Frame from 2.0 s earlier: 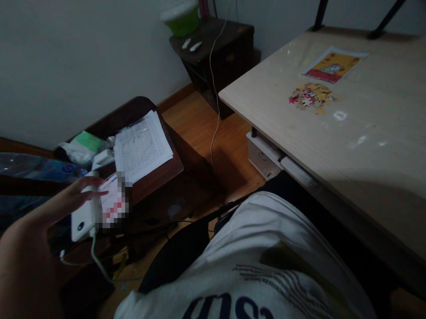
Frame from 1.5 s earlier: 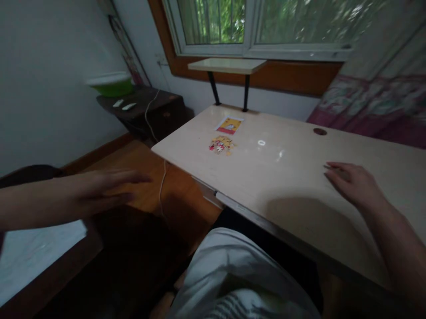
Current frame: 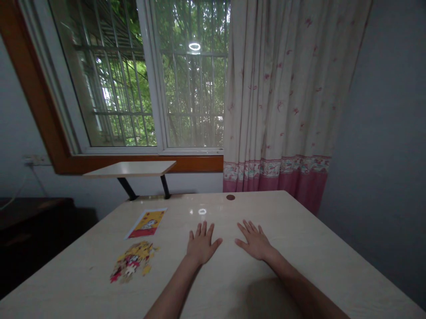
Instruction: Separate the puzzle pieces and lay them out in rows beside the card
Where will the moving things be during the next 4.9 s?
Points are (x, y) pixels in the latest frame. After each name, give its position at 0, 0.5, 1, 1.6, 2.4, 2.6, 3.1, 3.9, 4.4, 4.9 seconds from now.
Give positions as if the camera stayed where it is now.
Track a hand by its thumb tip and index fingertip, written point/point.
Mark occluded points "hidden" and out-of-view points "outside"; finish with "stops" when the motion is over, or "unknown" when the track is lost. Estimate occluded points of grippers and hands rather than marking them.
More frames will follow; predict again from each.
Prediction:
pile of colorful puzzle pieces: (133, 261) (133, 261) (133, 261) (133, 261) (133, 261) (133, 261) (139, 260) hidden hidden (231, 241)

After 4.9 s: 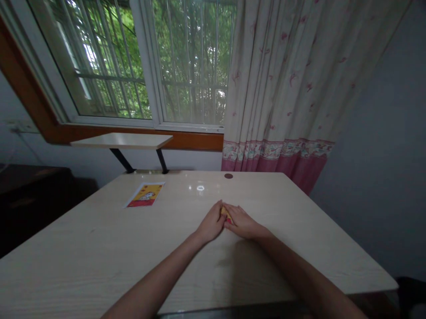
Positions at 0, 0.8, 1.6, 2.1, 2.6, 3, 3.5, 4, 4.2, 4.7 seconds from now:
yellow and red picture card: (144, 195) (187, 193) (183, 195) stops
left hand: (224, 213)/(224, 200) (202, 206)/(200, 204) (188, 207)/(187, 204) (187, 207)/(184, 204) (185, 206)/(183, 204) (216, 206)/(218, 209) (219, 210)/(221, 211) (219, 210)/(220, 211) (221, 210)/(221, 203) (221, 210)/(222, 204)
right hand: (224, 224)/(223, 206) (226, 218)/(223, 206) (230, 214)/(225, 206) (229, 214)/(225, 208) (229, 211)/(227, 205) (226, 213)/(226, 202) (224, 213)/(223, 203) (227, 211)/(226, 209) (231, 207)/(229, 206) (230, 208)/(228, 206)

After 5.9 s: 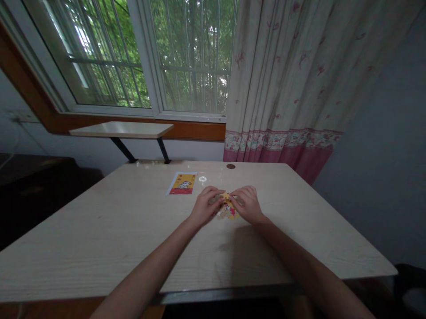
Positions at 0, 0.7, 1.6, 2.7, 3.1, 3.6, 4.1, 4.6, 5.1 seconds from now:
yellow puzzle piece: (226, 196) (233, 190) (211, 174) (207, 174) (207, 173) hidden hidden hidden hidden
left hand: (223, 199)/(226, 192) (191, 195)/(190, 194) (197, 199)/(197, 195) (197, 200)/(197, 195) (197, 200)/(196, 196) (198, 199)/(197, 196) (219, 196)/(223, 196) (222, 199)/(224, 199) (222, 196)/(222, 199)
right hand: (231, 197)/(231, 197) (235, 191)/(235, 192) (213, 175)/(213, 174) (209, 176)/(208, 175) (208, 174)/(208, 174) (221, 175)/(220, 176) (230, 202)/(228, 199) (228, 197)/(229, 196) (227, 195)/(227, 195)

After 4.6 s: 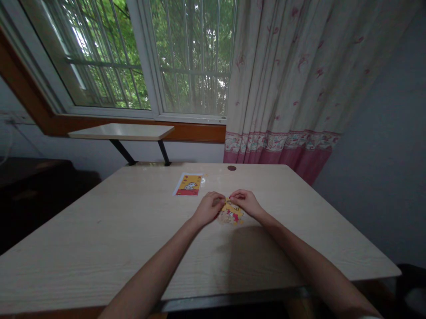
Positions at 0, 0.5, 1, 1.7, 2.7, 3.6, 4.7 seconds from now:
yellow and red puzzle piece: (228, 199) (226, 197) (226, 194) (227, 196) (225, 194) (228, 190) (204, 193)
left hand: (224, 201)/(226, 201) (224, 198)/(224, 201) (225, 200)/(226, 202) (226, 199)/(226, 201) (225, 199)/(225, 200) (198, 196)/(199, 195) (194, 201)/(198, 197)
right hand: (230, 199)/(231, 198) (230, 197)/(229, 196) (229, 201)/(228, 195) (230, 201)/(229, 195) (229, 201)/(228, 190) (229, 194)/(229, 190) (204, 194)/(204, 192)

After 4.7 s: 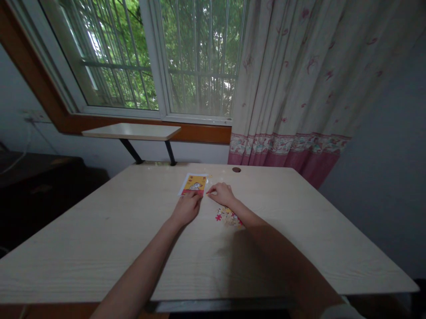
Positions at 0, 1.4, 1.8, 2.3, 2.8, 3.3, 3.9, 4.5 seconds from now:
pile of colorful puzzle pieces: (229, 217) (229, 217) (229, 217) (234, 215) (236, 222) (236, 224) stops
left hand: (199, 201)/(203, 197) (200, 202)/(203, 197) (202, 202)/(204, 197) (224, 205)/(228, 203) (229, 212)/(235, 209) (228, 212)/(234, 209) (229, 214)/(234, 215) (229, 212)/(233, 214)
right hand: (208, 194)/(209, 193) (210, 181)/(208, 177) (217, 179)/(215, 176) (242, 206)/(236, 202) (238, 213)/(233, 212) (240, 215)/(237, 212) (241, 212)/(239, 212) (240, 210)/(239, 210)

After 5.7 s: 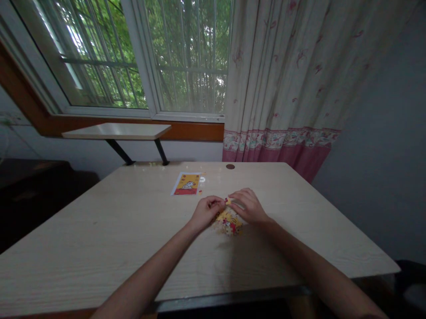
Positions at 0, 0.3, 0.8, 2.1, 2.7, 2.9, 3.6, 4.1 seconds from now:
yellow and red puzzle piece: (228, 201) (237, 190) (232, 195) (204, 194) stops
left hand: (225, 203)/(225, 205) (223, 207)/(225, 210) (197, 194)/(198, 192) (200, 194)/(201, 193) (213, 201)/(215, 204) (220, 208)/(223, 208) (225, 208)/(226, 209) (218, 200)/(220, 202)
right hand: (231, 205)/(230, 198) (240, 195)/(240, 188) (234, 198)/(234, 193) (205, 194)/(207, 192) (233, 208)/(230, 207) (234, 216)/(231, 211) (229, 199)/(228, 200) (226, 203)/(227, 207)

